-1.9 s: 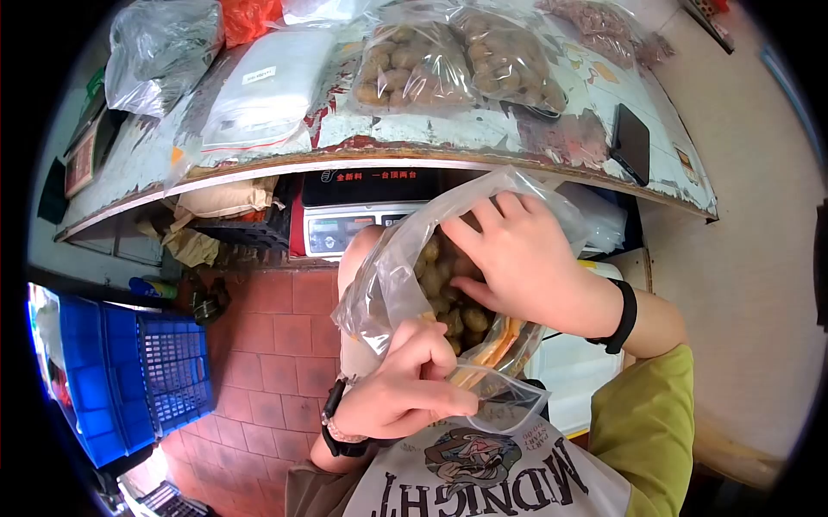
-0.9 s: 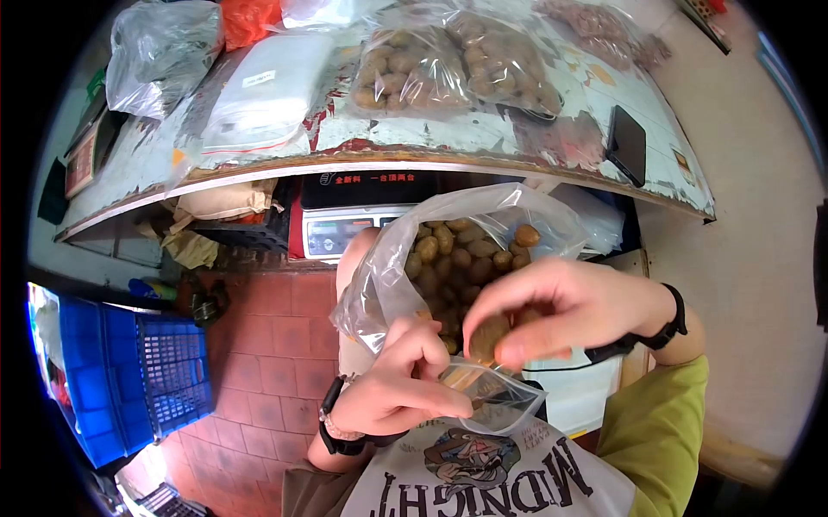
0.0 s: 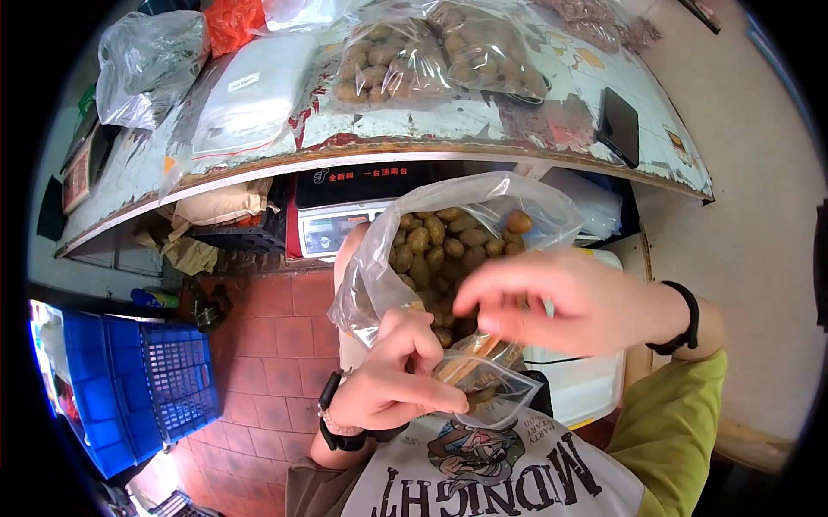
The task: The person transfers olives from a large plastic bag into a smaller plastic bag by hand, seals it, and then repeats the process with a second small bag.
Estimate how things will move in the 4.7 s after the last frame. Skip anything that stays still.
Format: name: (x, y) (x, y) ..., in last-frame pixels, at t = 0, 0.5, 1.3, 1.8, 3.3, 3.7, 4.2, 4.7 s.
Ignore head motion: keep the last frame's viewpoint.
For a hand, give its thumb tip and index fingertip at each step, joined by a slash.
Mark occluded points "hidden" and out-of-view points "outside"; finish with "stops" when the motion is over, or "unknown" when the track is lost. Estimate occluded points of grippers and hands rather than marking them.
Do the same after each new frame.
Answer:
small clear zip bag: (489, 392) (486, 398) (486, 402) (485, 393) (479, 385) (463, 388) (465, 396) (463, 397)
handful of olives: hidden hidden hidden hidden (459, 269) (476, 366) (473, 378) (473, 384)
left hand: (451, 408)/(463, 406) (450, 414)/(456, 411) (445, 414)/(454, 411) (455, 400)/(458, 395) (447, 389)/(448, 384) (431, 387)/(442, 386) (439, 383)/(451, 385) (441, 386)/(447, 385)
right hand: (491, 328)/(479, 310) (433, 318)/(387, 270) (436, 338)/(375, 303) (455, 311)/(401, 291) (465, 325)/(428, 278) (488, 395)/(453, 359) (477, 417)/(435, 369) (460, 411)/(447, 376)

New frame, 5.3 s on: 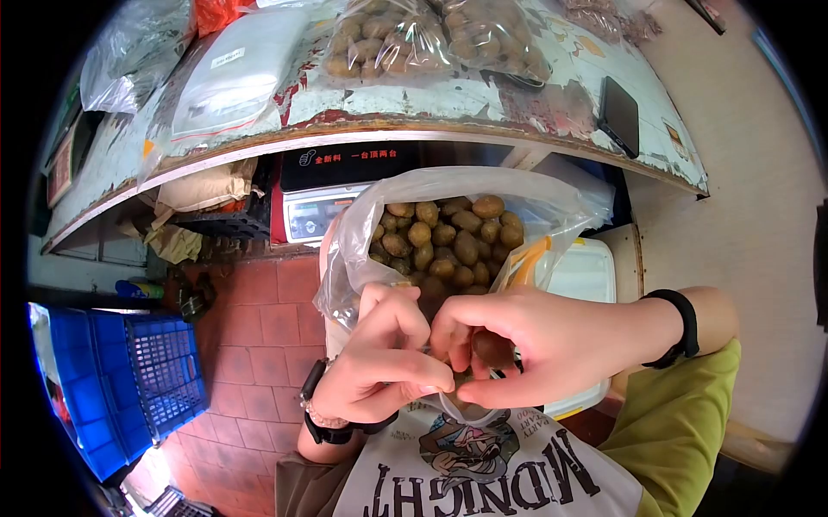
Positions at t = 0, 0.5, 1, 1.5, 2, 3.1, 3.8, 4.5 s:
small clear zip bag: (468, 403) (466, 398) (463, 401) (462, 384) (474, 392) (470, 346) (478, 338) (487, 375)
large plastic bag of olives: (446, 248) (448, 249) (450, 252) (449, 254) (455, 256) (450, 232) (457, 221) (450, 247)
handful of olives: (484, 362) (461, 385) (459, 394) (460, 385) (465, 383) hidden hidden hidden
left hand: (446, 393)/(445, 389) (438, 397)/(440, 393) (431, 409)/(435, 402) (431, 406)/(434, 397) (424, 423)/(434, 414) (419, 324)/(429, 326) (407, 301)/(423, 305) (449, 394)/(460, 384)
right hand: (472, 396)/(453, 361) (506, 405)/(453, 376) (470, 388)/(427, 364) (526, 401)/(524, 387) (552, 404)/(568, 390) (549, 292)/(552, 287) (551, 269)/(559, 258) (497, 251)/(484, 187)

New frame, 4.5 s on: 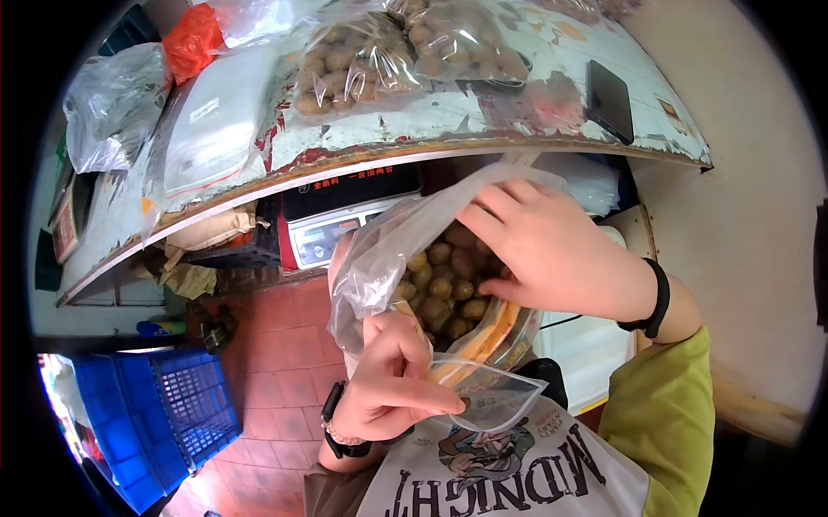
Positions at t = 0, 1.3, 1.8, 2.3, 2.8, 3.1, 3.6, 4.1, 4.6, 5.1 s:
small clear zip bag: (489, 394) (478, 412) (477, 410) (478, 407) (475, 410) (471, 414) (471, 422) (474, 423) (480, 416) (480, 395)
large plastic bag of olives: (442, 274) (455, 302) (453, 306) (453, 305) (448, 276) (447, 280) (450, 283) (453, 285) (455, 285) (449, 292)
handful of olives: hidden hidden hidden (449, 291) (499, 372) (489, 381) (476, 386) (475, 387) hidden hidden
left hand: (455, 415)/(464, 405) (421, 416)/(431, 415) (428, 417)/(437, 414) (426, 417)/(435, 412) (424, 414)/(431, 401) (436, 413)/(445, 404) (438, 423)/(445, 417) (444, 430)/(450, 422) (442, 425)/(445, 418) (418, 407)/(434, 403)
right hand: (493, 267)/(470, 208) (473, 320)/(422, 273) (470, 326)/(441, 304) (446, 303)/(422, 278) (475, 363)/(450, 371) (466, 379)/(454, 381) (458, 411)/(429, 392) (465, 411)/(438, 392) (501, 400)/(449, 370) (572, 395)/(567, 384)

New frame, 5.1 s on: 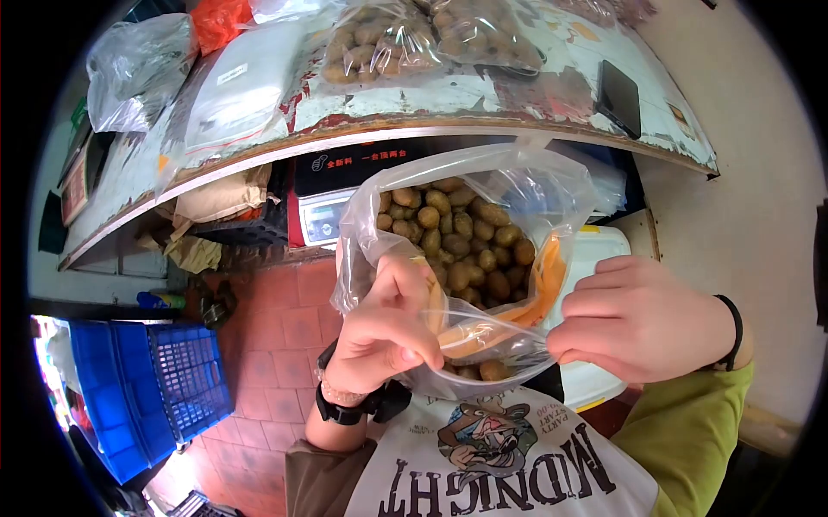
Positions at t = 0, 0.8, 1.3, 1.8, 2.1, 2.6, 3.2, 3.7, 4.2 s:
small clear zip bag: (484, 352) (507, 361) (497, 359) (494, 362) (495, 358) (493, 359) (490, 360) (491, 362) (487, 367)
handful of olives: hidden hidden hidden hidden hidden (448, 258) (481, 240) (479, 251) (505, 318)
left hand: (421, 357)/(437, 358) (464, 371)/(469, 365) (451, 374)/(459, 363) (454, 372)/(461, 368) (456, 365)/(458, 358) (455, 363)/(459, 359) (456, 363)/(459, 360) (457, 368)/(458, 365) (447, 373)/(448, 373)
right hand: (576, 361)/(571, 348) (494, 285)/(455, 237) (466, 310)/(398, 253) (456, 308)/(384, 256) (450, 278)/(403, 245) (457, 273)/(417, 249) (470, 187)/(427, 207) (460, 227)/(437, 227) (489, 324)/(447, 312)

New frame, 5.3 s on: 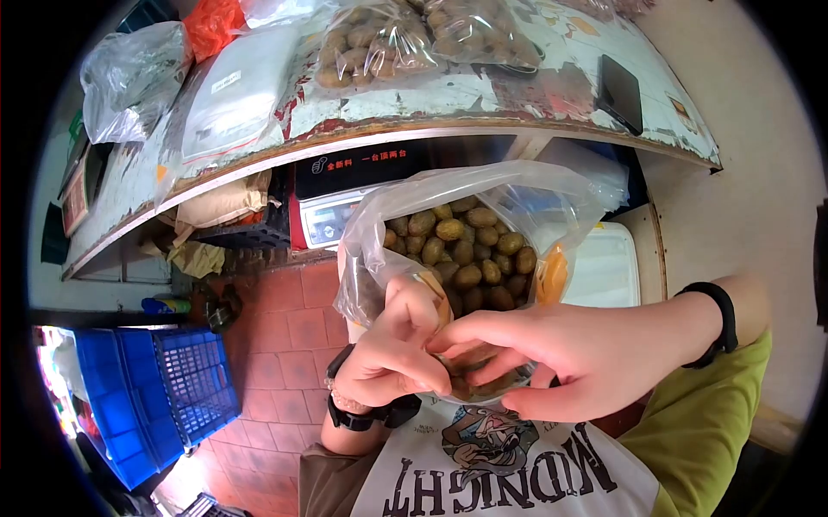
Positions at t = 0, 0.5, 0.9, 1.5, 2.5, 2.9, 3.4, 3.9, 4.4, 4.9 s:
small clear zip bag: (481, 377) (485, 371) (484, 367) (483, 360) (485, 366) (487, 369) (469, 342) (460, 366) (466, 368) (464, 361)
large plastic bag of olives: (459, 248) (460, 259) (445, 244) (429, 238) (438, 250) (438, 259) (408, 220) (412, 237) (431, 237) (427, 240)
handful of olives: hidden hidden hidden hidden hidden (442, 237) (487, 256) (478, 341) (469, 347) (461, 357)
left hand: (433, 397)/(443, 390) (446, 386)/(453, 383) (446, 385)/(452, 378) (448, 381)/(449, 372) (455, 375)/(452, 371) (457, 380)/(457, 380) (421, 346)/(441, 349) (426, 361)/(443, 362) (434, 378)/(446, 377) (423, 376)/(433, 376)
right hand: (508, 404)/(448, 370) (490, 270)/(448, 208) (479, 274)/(409, 197) (468, 259)/(398, 203) (465, 263)/(426, 238) (465, 254)/(443, 249) (463, 297)/(447, 280) (476, 370)/(436, 344) (491, 373)/(449, 305) (502, 353)/(456, 330)

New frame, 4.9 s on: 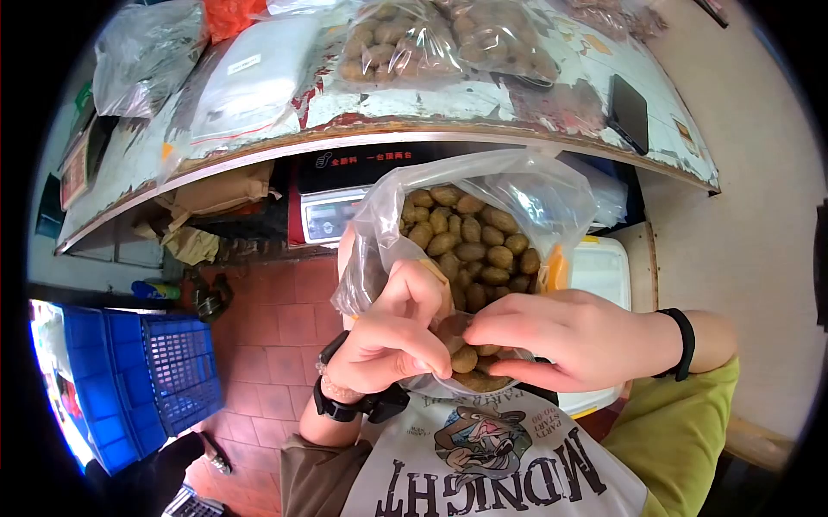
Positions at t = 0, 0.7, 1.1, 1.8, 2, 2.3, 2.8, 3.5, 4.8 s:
small clear zip bag: (476, 362) (476, 356) (484, 361) (508, 344) (579, 374) (733, 385) (534, 196) (460, 143) (357, 150)
large plastic bag of olives: (466, 238) (481, 245) (493, 257) (505, 224) (499, 217) (503, 332) (497, 290) stops
left hand: (436, 376)/(443, 376) (426, 369)/(441, 364) (419, 385)/(433, 372) (413, 300)/(417, 217) (410, 306)/(404, 204) (475, 420)/(444, 229) (442, 288)/(374, 218) (356, 275)/(408, 189) (303, 160)/(399, 124)
right hand: (509, 357)/(469, 331) (533, 367)/(532, 367) (549, 341)/(553, 340) (600, 297)/(597, 296) (686, 335)/(695, 343) (800, 300)/(809, 325) (704, 148)/(717, 136) unknown

